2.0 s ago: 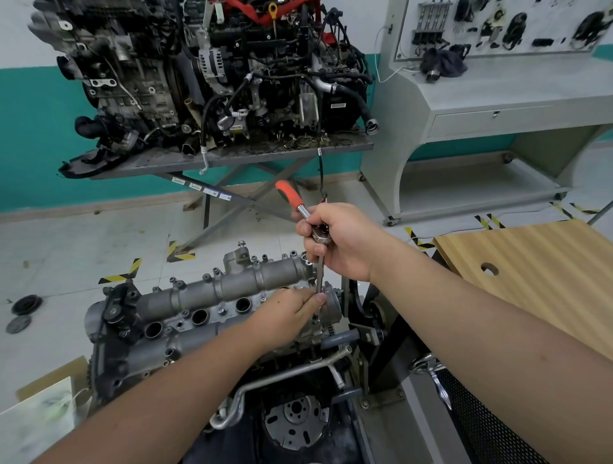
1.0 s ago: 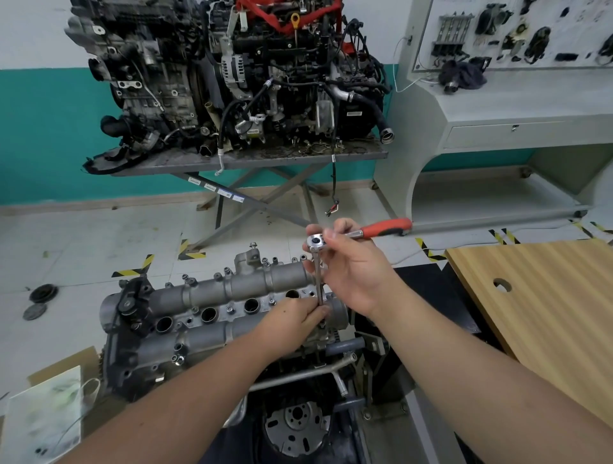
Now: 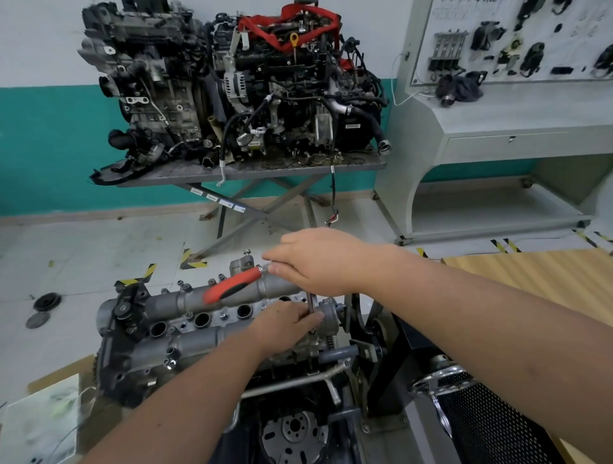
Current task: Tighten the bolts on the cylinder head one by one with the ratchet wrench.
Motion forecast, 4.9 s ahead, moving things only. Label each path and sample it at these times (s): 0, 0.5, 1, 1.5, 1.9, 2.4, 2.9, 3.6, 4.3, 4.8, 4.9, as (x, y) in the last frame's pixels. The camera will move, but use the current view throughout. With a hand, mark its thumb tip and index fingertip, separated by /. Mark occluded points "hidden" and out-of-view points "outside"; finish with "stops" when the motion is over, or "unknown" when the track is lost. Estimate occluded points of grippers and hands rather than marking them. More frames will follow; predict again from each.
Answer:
ratchet wrench with red handle and extension: (261, 271) (297, 235) (319, 227) (338, 234) (342, 253) (269, 266) (285, 235) (329, 262) (264, 249) (285, 234) (308, 227)
left hand: (320, 311)/(301, 329) (323, 315)/(305, 332) (318, 312)/(301, 328) (319, 312)/(302, 329) (318, 312)/(304, 329) (318, 314)/(318, 315) (318, 316)/(299, 332) (317, 315)/(304, 331) (316, 314)/(305, 329) (317, 316)/(300, 333) (316, 316)/(301, 333)
right hand: (268, 263)/(271, 262) (290, 243)/(284, 252) (290, 236)/(295, 241) (303, 229)/(303, 228) (314, 244)/(303, 234) (276, 270)/(275, 237) (292, 244)/(288, 258) (301, 242)/(294, 227) (274, 247)/(281, 238) (285, 245)/(278, 250) (292, 244)/(292, 242)

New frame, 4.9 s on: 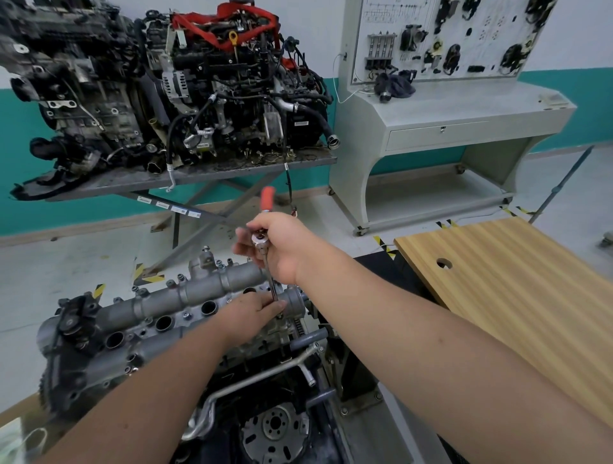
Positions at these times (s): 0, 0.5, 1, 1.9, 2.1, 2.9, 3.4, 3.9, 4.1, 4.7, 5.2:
ratchet wrench with red handle and extension: (264, 212) (300, 225) (285, 224) (260, 259) (227, 249) (298, 219) (293, 219) (291, 222) (291, 230) (228, 254) (242, 223)
right hand: (250, 228)/(250, 225) (263, 218)/(251, 212) (252, 232)/(236, 229) (257, 234)/(248, 220) (232, 246)/(239, 217) (255, 221)/(268, 220) (252, 222)/(242, 217) (251, 222)/(238, 214) (256, 215)/(241, 206) (230, 248)/(222, 208) (239, 233)/(233, 241)

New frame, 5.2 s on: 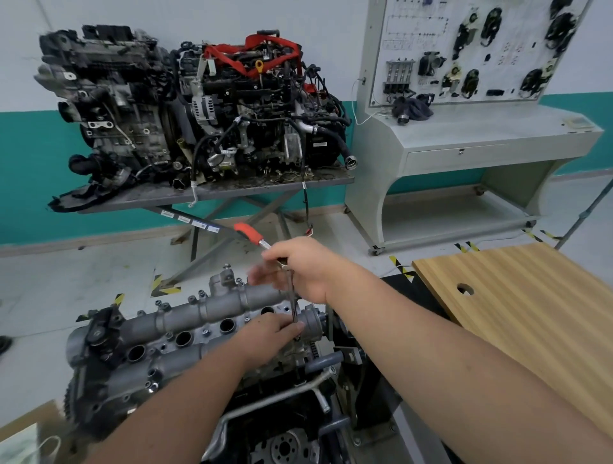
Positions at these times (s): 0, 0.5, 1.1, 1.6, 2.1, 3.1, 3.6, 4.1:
ratchet wrench with red handle and extension: (264, 244) (323, 266) (247, 276) (273, 243) (312, 269) (259, 245) (333, 279) (260, 284)
left hand: (301, 321)/(289, 338) (301, 321)/(290, 339) (302, 321)/(306, 317) (299, 325)/(299, 328) (301, 295)/(318, 251) (273, 248)/(276, 259) (336, 280)/(316, 277) (271, 245)/(298, 247)
right hand: (262, 255)/(257, 262) (282, 249)/(276, 238) (249, 275)/(246, 233) (268, 253)/(263, 262) (289, 272)/(281, 261) (278, 334)/(305, 337) (291, 328)/(288, 322) (285, 329)/(298, 322)

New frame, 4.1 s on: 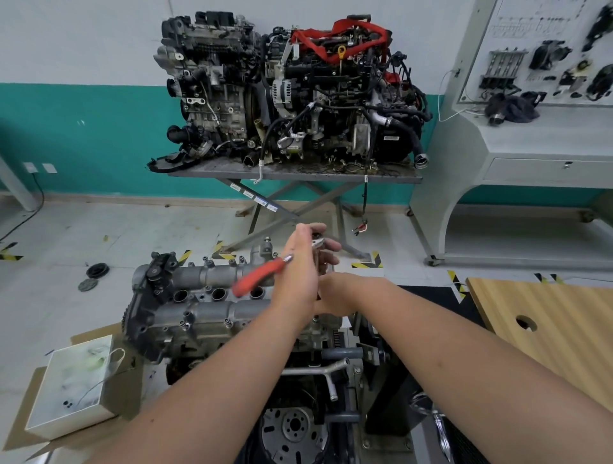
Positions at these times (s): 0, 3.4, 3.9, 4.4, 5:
ratchet wrench with red handle and extension: (287, 258) (293, 226) (339, 253) (306, 268) (318, 228)
left hand: (301, 223)/(327, 230) (310, 237)/(315, 245) (338, 252)/(319, 256) (331, 239)/(341, 235) (322, 242)/(325, 250)
right hand: (304, 308)/(319, 304) (311, 304)/(317, 304) (317, 303)/(322, 305) (313, 307)/(313, 292) (305, 309)/(313, 306)

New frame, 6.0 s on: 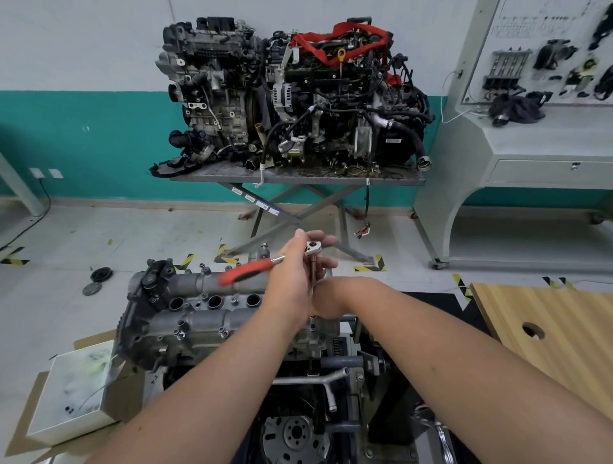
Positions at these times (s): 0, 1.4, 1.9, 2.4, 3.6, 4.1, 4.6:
ratchet wrench with red handle and extension: (278, 260) (280, 243) (337, 241) (307, 274) (346, 252) (311, 271) (289, 232)
left hand: (302, 230)/(325, 237) (307, 232)/(319, 241) (340, 238)/(324, 253) (324, 235)/(333, 252) (348, 255)/(330, 265) (332, 251)/(339, 258) (308, 234)/(311, 242)
right hand: (307, 304)/(316, 309) (304, 308)/(316, 319) (308, 311)/(318, 317) (308, 299)/(304, 293) (309, 311)/(316, 316) (313, 304)/(310, 294) (300, 310)/(314, 312)

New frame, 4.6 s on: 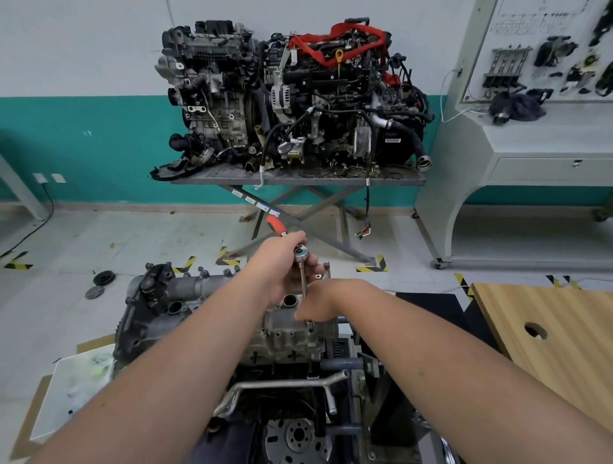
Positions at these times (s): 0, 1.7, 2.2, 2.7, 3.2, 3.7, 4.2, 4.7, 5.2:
ratchet wrench with red handle and extension: (285, 234) hidden (277, 283) (341, 267) (347, 277) (299, 235) (301, 236) (311, 232) (314, 235)

